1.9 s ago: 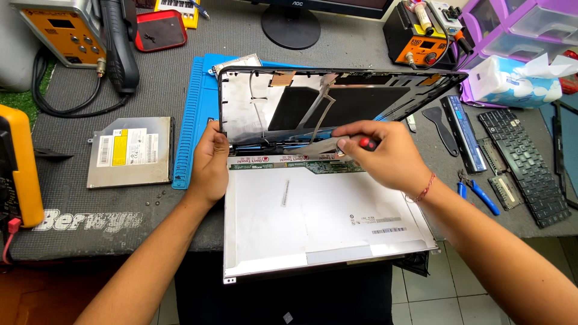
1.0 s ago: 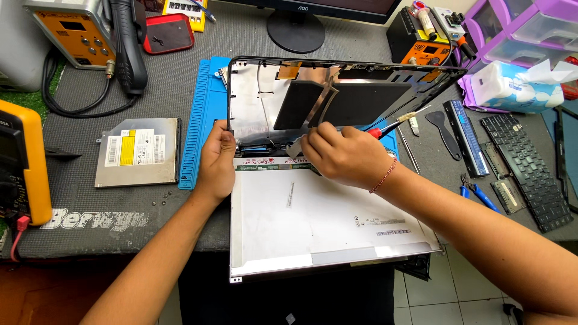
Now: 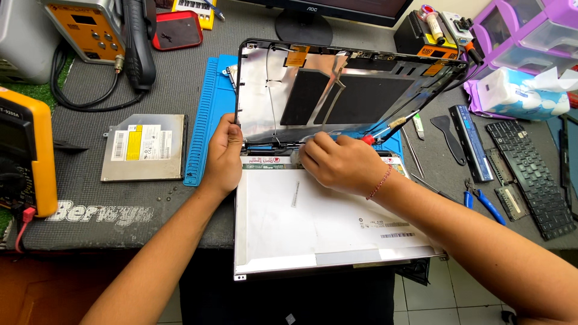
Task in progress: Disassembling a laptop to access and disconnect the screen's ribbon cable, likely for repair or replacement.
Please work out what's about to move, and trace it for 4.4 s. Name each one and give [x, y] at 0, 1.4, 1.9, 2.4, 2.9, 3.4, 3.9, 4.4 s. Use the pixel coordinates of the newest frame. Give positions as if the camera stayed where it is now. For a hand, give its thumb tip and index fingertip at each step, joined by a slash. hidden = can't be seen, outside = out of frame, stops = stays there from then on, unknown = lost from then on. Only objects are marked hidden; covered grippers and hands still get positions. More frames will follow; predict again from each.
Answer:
black laptop with hinged lid: [339, 95] [337, 96] [337, 95] [326, 84] [308, 97] stops
gray ribbon cable: [297, 153] [308, 150] [328, 137] [327, 137] [325, 129] [328, 127] [325, 128] [320, 127]
red and black screwdriver: [377, 135] [385, 140] [380, 131] [380, 126] [380, 121] [380, 116] [374, 122] [374, 125]
left hand: [233, 123]/[249, 129] [231, 125]/[250, 127] [230, 125]/[249, 127] [228, 112]/[245, 116] [239, 115]/[242, 119] [296, 137]/[291, 127] [297, 133]/[301, 128] [301, 139]/[300, 124]
right hand: [320, 155]/[313, 158] [318, 152]/[317, 150] [316, 149]/[317, 154] [346, 128]/[347, 130] [356, 125]/[347, 130] [354, 121]/[348, 106] [351, 130]/[347, 99] [352, 136]/[349, 121]

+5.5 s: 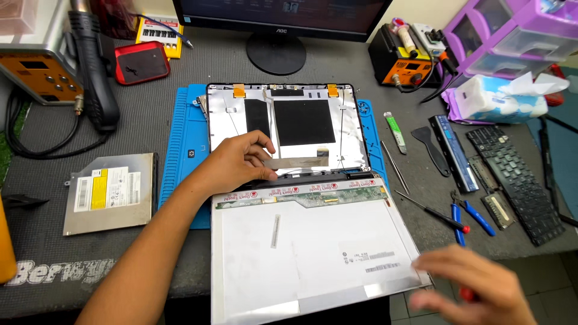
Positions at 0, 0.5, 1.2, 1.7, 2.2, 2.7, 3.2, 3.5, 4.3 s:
black laptop with hinged lid: [284, 126] [286, 128] [288, 122] [292, 146] [308, 182] [352, 190] stops
gray ribbon cable: [296, 162] [294, 161] [294, 194] [307, 177] [310, 184] [332, 194] [319, 194] stops
red and black screwdriver: [469, 294] [413, 183] [351, 61] [380, 109] [414, 180] [471, 226] [359, 197] [355, 197] [363, 191]
left hand: [277, 178]/[272, 156] [273, 182]/[272, 160] [277, 197]/[267, 189] [284, 181]/[270, 200] [271, 194]/[298, 190] [292, 203]/[292, 197] [290, 201]/[290, 195] [286, 203]/[288, 196] [295, 198]/[301, 194]
right hand: [411, 307]/[416, 269] [303, 79]/[298, 74] [322, 71]/[325, 68] [348, 102]/[345, 93] [378, 151]/[377, 149] [369, 212]/[369, 216] [346, 202]/[345, 197] [345, 206]/[342, 202] [343, 195]/[340, 191]

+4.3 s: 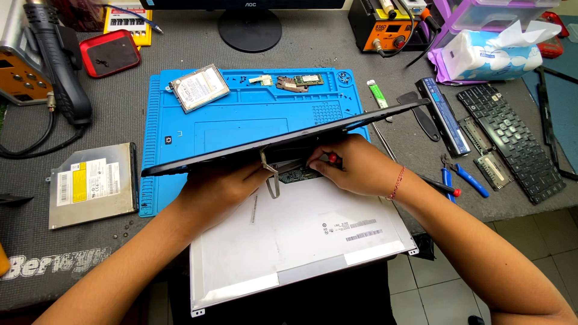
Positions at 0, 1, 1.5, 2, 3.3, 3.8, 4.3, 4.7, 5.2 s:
red and black screwdriver: [335, 159] [334, 157] [336, 159] [337, 161] hidden [326, 158] [322, 155] [324, 160] [323, 163]
left hand: [262, 171]/[268, 166] [244, 168]/[270, 142] [246, 166]/[270, 142] [247, 169]/[268, 144] [253, 170]/[263, 148] [239, 209]/[248, 170] [351, 278]/[348, 271] [350, 272]/[346, 266] [349, 273]/[348, 265]

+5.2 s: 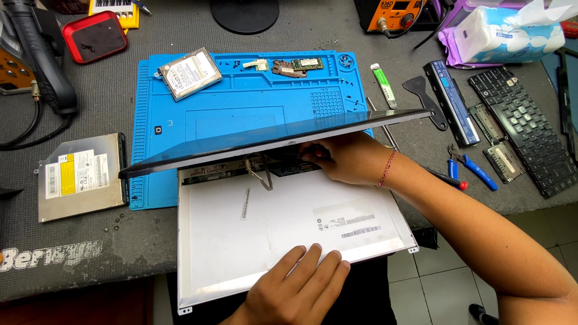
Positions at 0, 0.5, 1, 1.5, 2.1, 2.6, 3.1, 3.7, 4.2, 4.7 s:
gray ribbon cable: [280, 160] [280, 160] hidden hidden [263, 167] [255, 170] [255, 170] [260, 170] [261, 169] hidden
red and black screwdriver: [322, 153] [320, 154] [328, 167] [338, 177] [313, 163] [300, 164] [304, 165] [304, 164] [305, 165] [307, 170]
left hand: [344, 274]/[343, 265] [344, 277]/[345, 264] [344, 277]/[345, 267] [337, 281]/[341, 270] [225, 174]/[242, 152] [235, 162]/[252, 145] [230, 182]/[244, 179] [238, 166]/[250, 158] [233, 161]/[248, 152] [233, 179]/[247, 161]
right hand: [309, 157]/[304, 154] [313, 156]/[303, 154] [313, 169]/[329, 169] [338, 180]/[342, 183] [297, 161]/[286, 151] [286, 167]/[272, 163] [290, 169]/[274, 164] [299, 166]/[283, 154] [296, 164]/[282, 154] [306, 170]/[281, 162]

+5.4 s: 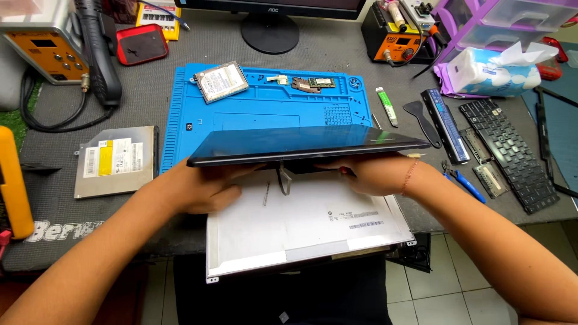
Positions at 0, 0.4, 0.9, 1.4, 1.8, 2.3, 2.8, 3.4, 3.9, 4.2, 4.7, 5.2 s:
black laptop with hinged lid: [307, 144] [307, 144] [307, 144] [305, 135] [303, 131] [301, 123] [302, 133] [307, 194] [310, 201] [310, 202] [303, 196] [306, 190]
silver-framed LCD panel: [305, 212] [305, 212] [305, 212] [305, 212] [305, 212] [305, 212] [305, 212] [305, 212] [305, 212] [305, 212] [302, 258] [301, 246]
red and black screwdriver: [347, 172] [359, 188] [374, 192] [422, 168] [399, 144] [423, 237] [445, 198] [424, 190] [455, 155] [411, 137] [407, 152] [407, 152]
left hand: [237, 182]/[265, 157] [241, 189]/[245, 170] [202, 202]/[186, 199] [196, 136]/[206, 128] [195, 127]/[210, 121] [193, 129]/[216, 110] [188, 140]/[213, 132] [215, 223]/[222, 188] [208, 247]/[230, 199] [209, 248]/[221, 195] [185, 250]/[191, 212] [279, 296]/[290, 274]
right hand: [340, 168]/[318, 165] [349, 193]/[328, 183] [358, 198]/[331, 185] [399, 178]/[402, 171] [381, 142]/[383, 125] [414, 235]/[395, 203] [421, 182]/[419, 168] [400, 187]/[396, 162] [455, 167]/[447, 156] [406, 146]/[408, 114] [330, 266]/[316, 253] [329, 249]/[315, 240]

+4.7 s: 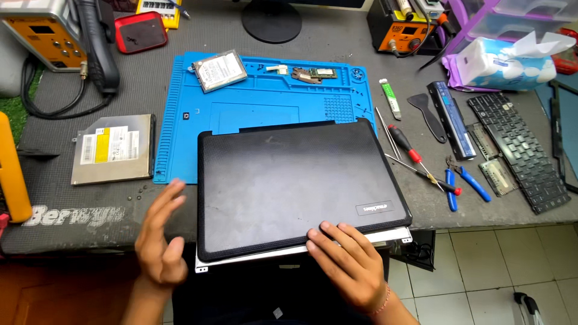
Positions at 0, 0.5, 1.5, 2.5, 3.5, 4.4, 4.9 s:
black laptop with hinged lid: [298, 188] [303, 182] [293, 152] [294, 156] [291, 151] stops
silver-framed LCD panel: [294, 251] [293, 238] [288, 81] [288, 91] [279, 89] stops
left hand: [175, 238]/[183, 201] [271, 288]/[282, 267] [270, 280]/[281, 268] [204, 105]/[203, 81] [184, 100]/[188, 124] [179, 103]/[195, 102] [191, 104]/[197, 104]
right hand: [320, 259]/[308, 245] [319, 242]/[305, 232] [303, 34]/[301, 29] [428, 79]/[391, 79] [398, 91]/[387, 114] [392, 102]/[373, 106] [389, 95]/[381, 114]

